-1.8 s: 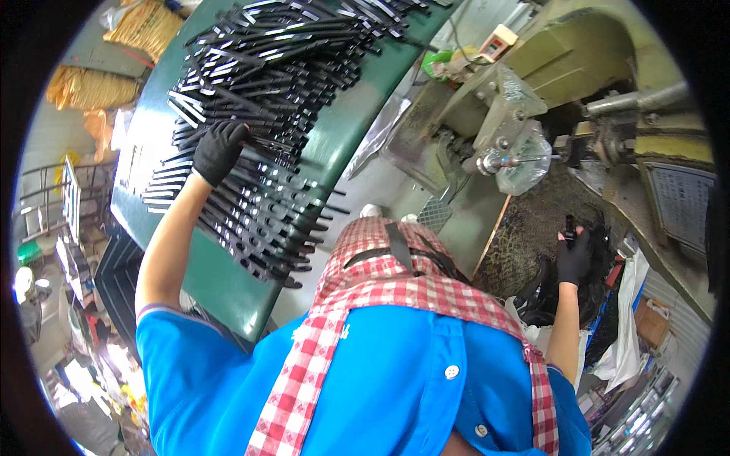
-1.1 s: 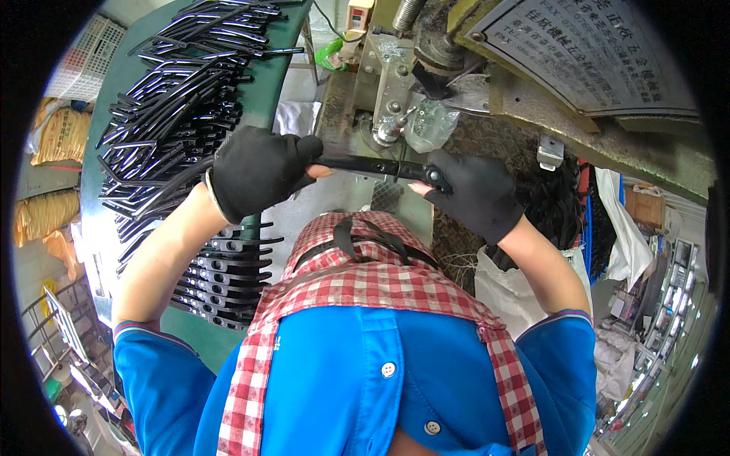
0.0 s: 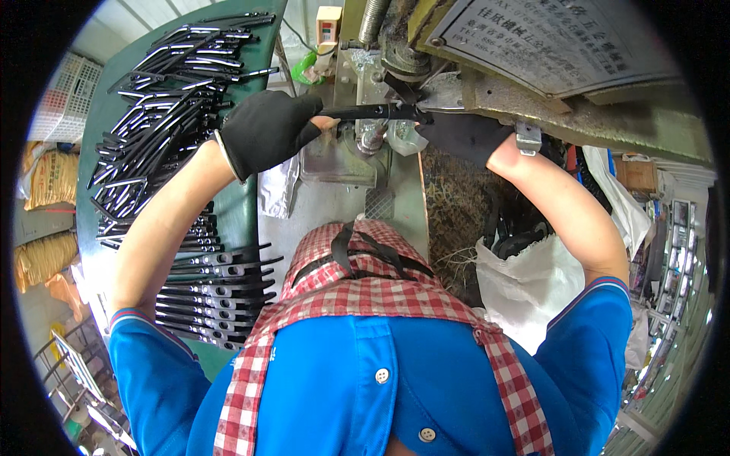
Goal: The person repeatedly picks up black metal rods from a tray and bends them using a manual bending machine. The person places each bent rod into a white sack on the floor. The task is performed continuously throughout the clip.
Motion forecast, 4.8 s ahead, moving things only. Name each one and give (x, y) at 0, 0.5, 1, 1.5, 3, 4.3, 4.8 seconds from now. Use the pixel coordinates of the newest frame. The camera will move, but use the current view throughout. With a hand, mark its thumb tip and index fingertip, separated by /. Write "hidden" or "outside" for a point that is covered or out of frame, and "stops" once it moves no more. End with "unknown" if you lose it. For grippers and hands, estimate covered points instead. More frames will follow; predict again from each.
bent black metal rod: (285, 115) (264, 92) (263, 112) (264, 112) (166, 275) hidden hidden
black plastic handle piece: (427, 116) (423, 111) (417, 118) (431, 130) (238, 253) hidden hidden
bent black metal rod: hidden hidden hidden hidden hidden (174, 201) (287, 181)
left hand: (325, 126)/(307, 115) (286, 102)/(268, 87) (245, 120)/(223, 135) (300, 120)/(298, 110) (183, 260)/(179, 262) (179, 200)/(178, 188) (335, 187)/(311, 176)
right hand: (412, 128)/(423, 115) (415, 123)/(422, 105) (406, 125)/(416, 116) (407, 193)/(411, 178) (405, 119)/(409, 117) (490, 191)/(499, 193) (548, 140)/(533, 137)

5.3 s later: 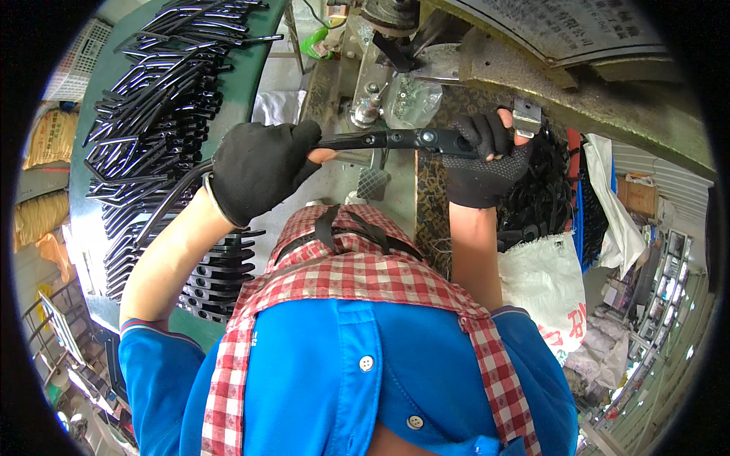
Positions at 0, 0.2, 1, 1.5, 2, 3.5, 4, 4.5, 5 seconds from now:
bent black metal rod: (274, 148) (275, 152) (288, 92) (267, 83) (269, 89) (155, 231) hidden hidden hidden
black plastic handle piece: (447, 141) (441, 141) (429, 106) (431, 105) (428, 103) (213, 224) stops
left hand: (331, 158)/(299, 149) (331, 161)/(301, 152) (331, 98)/(322, 84) (315, 95)/(314, 79) (330, 98)/(336, 68) (163, 228)/(161, 222) (166, 216)/(167, 207) (163, 220)/(166, 204) (162, 191)/(169, 171)
right hand: (529, 127)/(515, 138) (518, 121)/(507, 136) (442, 87)/(431, 89) (423, 126)/(421, 124) (401, 103)/(407, 96) (429, 70)/(424, 74) (401, 79)/(405, 77) (400, 94)/(402, 94) (521, 173)/(537, 160)

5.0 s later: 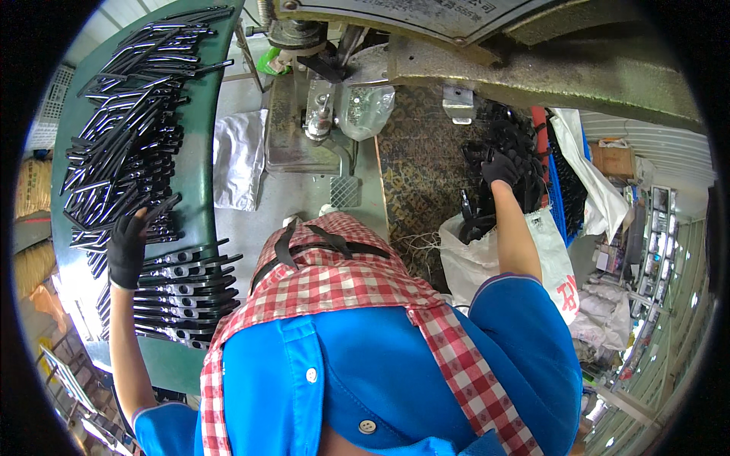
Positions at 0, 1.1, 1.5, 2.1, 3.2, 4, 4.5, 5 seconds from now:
bent black metal rod: (131, 228) (213, 175) (216, 175) (218, 154) (237, 96) (227, 104) (137, 250) (136, 312)
black plastic handle piece: (495, 163) (393, 134) (383, 139) (377, 155) (376, 111) (369, 112) (233, 209) (204, 301)
left hand: (139, 228)/(143, 208) (248, 178)/(231, 169) (254, 176)/(238, 169) (264, 165)/(238, 151) (287, 106)/(275, 90) (285, 115)/(285, 82) (159, 239)/(163, 224) (146, 311)/(149, 304)
right hand: (488, 159)/(503, 144) (460, 126)/(442, 123) (448, 123)/(430, 121) (366, 182)/(381, 160) (360, 129)/(381, 111) (364, 116)/(370, 107) (364, 106)/(371, 103) (380, 90)/(379, 90)

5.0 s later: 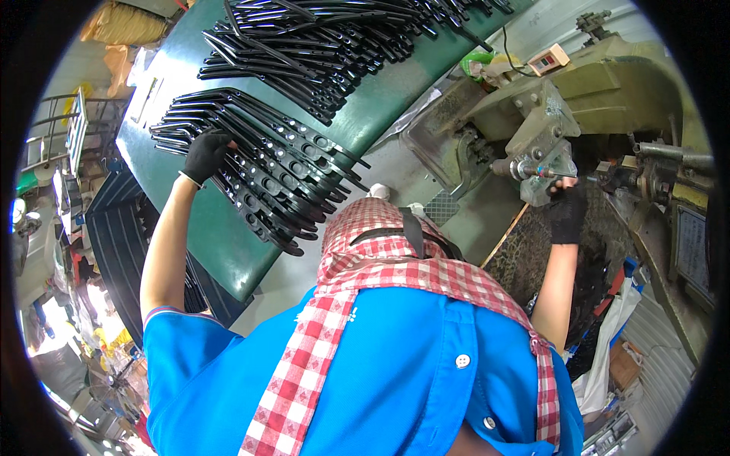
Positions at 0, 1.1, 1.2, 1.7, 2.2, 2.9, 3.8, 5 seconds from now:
bent black metal rod: hidden (295, 56) (321, 66) (484, 148) (482, 152) (490, 108) (489, 90) (261, 97)
black plastic handle piece: hidden (567, 324) (571, 317) (568, 245) (559, 229) (551, 193) (566, 204) (333, 137)
left hand: (225, 146)/(233, 144) (292, 71)/(313, 62) (325, 74)/(351, 65) (509, 188)/(506, 168) (506, 188)/(491, 172) (527, 142)/(521, 128) (512, 134)/(517, 114) (283, 100)/(282, 89)
right hand: (563, 182)/(562, 180) (573, 317)/(581, 318) (587, 316)/(590, 314) (619, 276)/(613, 274) (611, 247)/(605, 258) (577, 193)/(570, 190) (533, 183)/(538, 184) (572, 184)/(571, 184)

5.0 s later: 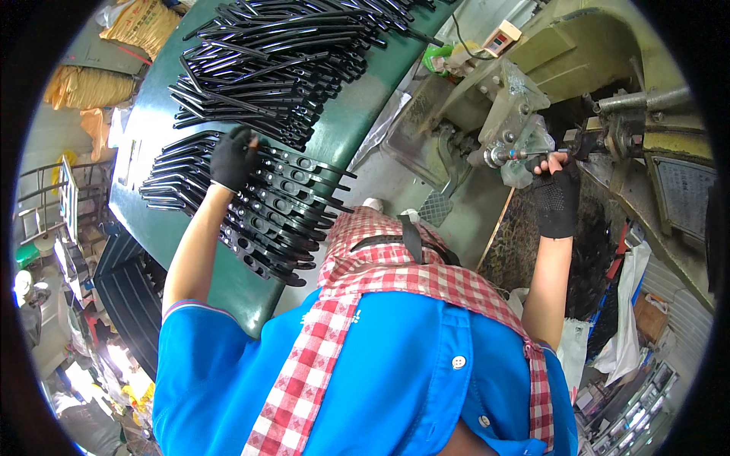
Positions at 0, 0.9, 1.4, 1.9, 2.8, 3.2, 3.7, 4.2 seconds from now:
bent black metal rod: hidden (268, 49) (455, 131) (437, 134) (440, 134) (467, 98) (454, 96) (445, 86)
black plastic handle piece: hidden (575, 292) (587, 236) (559, 208) (547, 199) (560, 179) (545, 180) (552, 182)
left hand: (255, 142)/(252, 132) (268, 60)/(268, 45) (477, 158)/(475, 137) (473, 157)/(453, 146) (477, 166)/(467, 147) (499, 133)/(496, 113) (494, 131)/(480, 115) (476, 122)/(475, 103)
right hand: (549, 157)/(548, 157) (570, 283)/(581, 280) (608, 247)/(601, 232) (589, 224)/(583, 209) (558, 189)/(555, 195) (574, 178)/(567, 186) (552, 168)/(544, 167) (518, 182)/(516, 181)

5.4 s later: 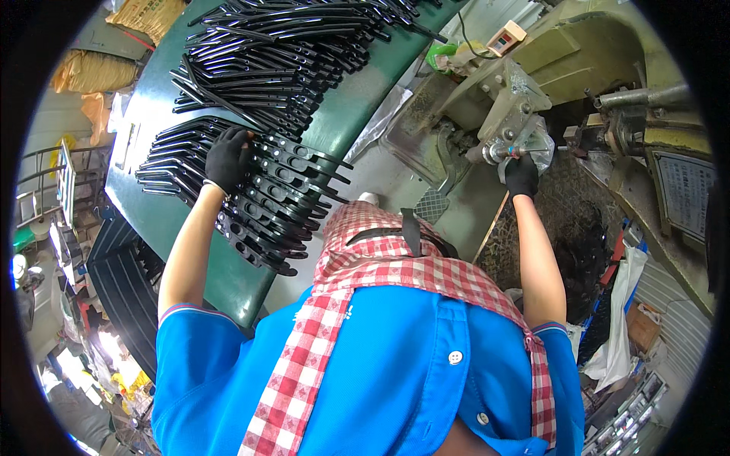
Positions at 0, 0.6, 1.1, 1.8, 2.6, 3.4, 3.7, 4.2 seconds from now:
bent black metal rod: hidden (221, 94) (293, 66) (424, 120) (435, 104) (444, 83) (453, 76) (444, 78)
black plastic handle piece: hidden hidden hidden (538, 212) (548, 188) (540, 174) (550, 179) (552, 178)
left hand: (246, 143)/(251, 132) (229, 105)/(234, 90) (292, 71)/(304, 57) (452, 150)/(440, 131) (461, 134)/(448, 115) (479, 114)/(473, 98) (481, 119)/(480, 98) (471, 114)/(470, 95)
right hand: (511, 157)/(515, 151) (547, 146)/(544, 142) (555, 238)/(564, 230) (523, 222)/(540, 204) (531, 194)/(550, 178) (520, 178)/(531, 173) (534, 174)/(555, 165) (511, 163)/(517, 162)

